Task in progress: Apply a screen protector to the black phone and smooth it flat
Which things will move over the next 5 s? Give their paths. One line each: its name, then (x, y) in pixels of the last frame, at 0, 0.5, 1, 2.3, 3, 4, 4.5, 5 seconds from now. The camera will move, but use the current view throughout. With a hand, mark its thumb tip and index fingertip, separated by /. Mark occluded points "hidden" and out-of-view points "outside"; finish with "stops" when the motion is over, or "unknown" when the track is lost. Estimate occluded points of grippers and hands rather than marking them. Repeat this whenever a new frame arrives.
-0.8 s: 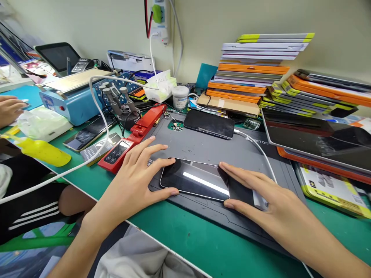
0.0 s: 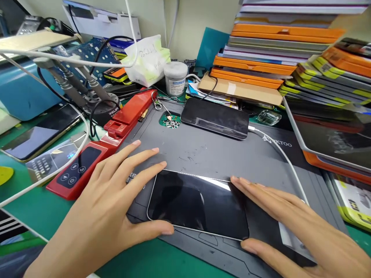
black phone with silver edge: (198, 204) (191, 208) (184, 213) (183, 217) (182, 214) (175, 212) stops
small white wipe: (293, 238) (293, 238) (264, 231) (232, 208) (197, 189) (194, 201) (196, 208) (198, 226)
left hand: (169, 218)/(165, 165) (168, 222)/(158, 173) (162, 232)/(152, 181) (162, 237)/(153, 182) (163, 234)/(153, 182) (162, 234)/(151, 181) stops
right hand: (246, 234)/(241, 183) (297, 220)/(289, 192) (277, 263)/(263, 245) (249, 225)/(233, 216) (205, 199)/(190, 196) (201, 213)/(184, 206) (210, 224)/(191, 216) (215, 236)/(192, 231)

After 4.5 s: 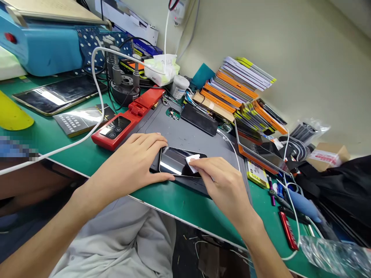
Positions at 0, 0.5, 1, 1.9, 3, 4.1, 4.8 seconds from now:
black phone with silver edge: (182, 163) (182, 164) (183, 164) (184, 163) (172, 162) (178, 164) (186, 162)
small white wipe: (192, 162) (194, 169) (204, 170) (206, 177) (178, 152) (189, 155) (224, 156)
left hand: (171, 175)/(168, 146) (171, 175)/(169, 147) (171, 175)/(169, 146) (175, 176)/(168, 146) (176, 175)/(169, 135) (172, 175)/(173, 136) (169, 165)/(177, 143)
right hand: (201, 166)/(191, 164) (204, 170)/(193, 168) (211, 174)/(201, 172) (215, 182)/(206, 178) (179, 161)/(171, 161) (183, 173)/(181, 156) (224, 149)/(218, 150)

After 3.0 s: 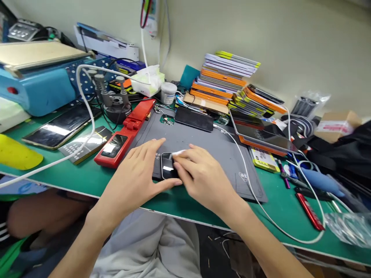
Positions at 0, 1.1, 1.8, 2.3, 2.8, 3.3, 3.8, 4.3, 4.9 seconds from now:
black phone with silver edge: (172, 167) (179, 167) (187, 163) (192, 164) stops
small white wipe: (176, 156) (188, 156) (225, 149) (229, 147) stops
left hand: (178, 178)/(164, 142) (175, 179)/(168, 142) (171, 170)/(174, 147) (172, 159)/(182, 152) (170, 148)/(164, 149) (168, 145)/(163, 149) (175, 138)/(165, 151) (169, 140)/(163, 149) (169, 139)/(163, 151)
right hand: (178, 164)/(172, 166) (185, 175)/(180, 159) (221, 143)/(217, 145) (218, 157)/(209, 152) (211, 162)/(204, 152) (209, 173)/(202, 152) (206, 173)/(201, 152) stops

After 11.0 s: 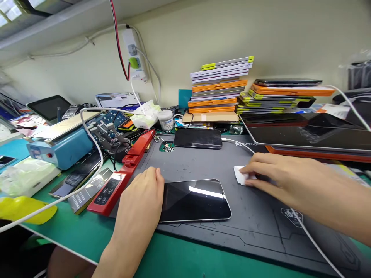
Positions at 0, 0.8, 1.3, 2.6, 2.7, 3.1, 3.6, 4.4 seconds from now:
black phone with silver edge: (190, 201) (178, 202) (183, 201) (154, 202) (154, 202) (150, 206) (150, 206) (165, 202)
small white wipe: hidden (186, 191) (190, 182) (183, 184) (183, 183) (155, 191) (155, 187) (181, 185)
left hand: (157, 172)/(156, 187) (156, 173)/(157, 185) (156, 172)/(157, 185) (139, 175)/(137, 195) (139, 175)/(138, 194) (139, 175)/(137, 195) (140, 176)/(137, 194) (145, 177)/(147, 192)

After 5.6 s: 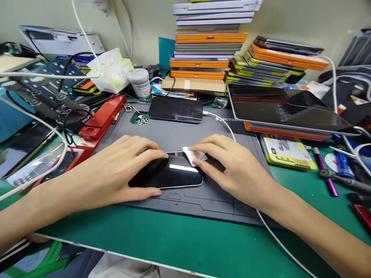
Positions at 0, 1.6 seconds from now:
black phone with silver edge: (167, 171) (167, 153)
small white wipe: (194, 155) (214, 147)
left hand: (157, 186)/(166, 159) (159, 159)/(164, 155)
right hand: (199, 156)/(190, 149) (207, 159)/(203, 149)

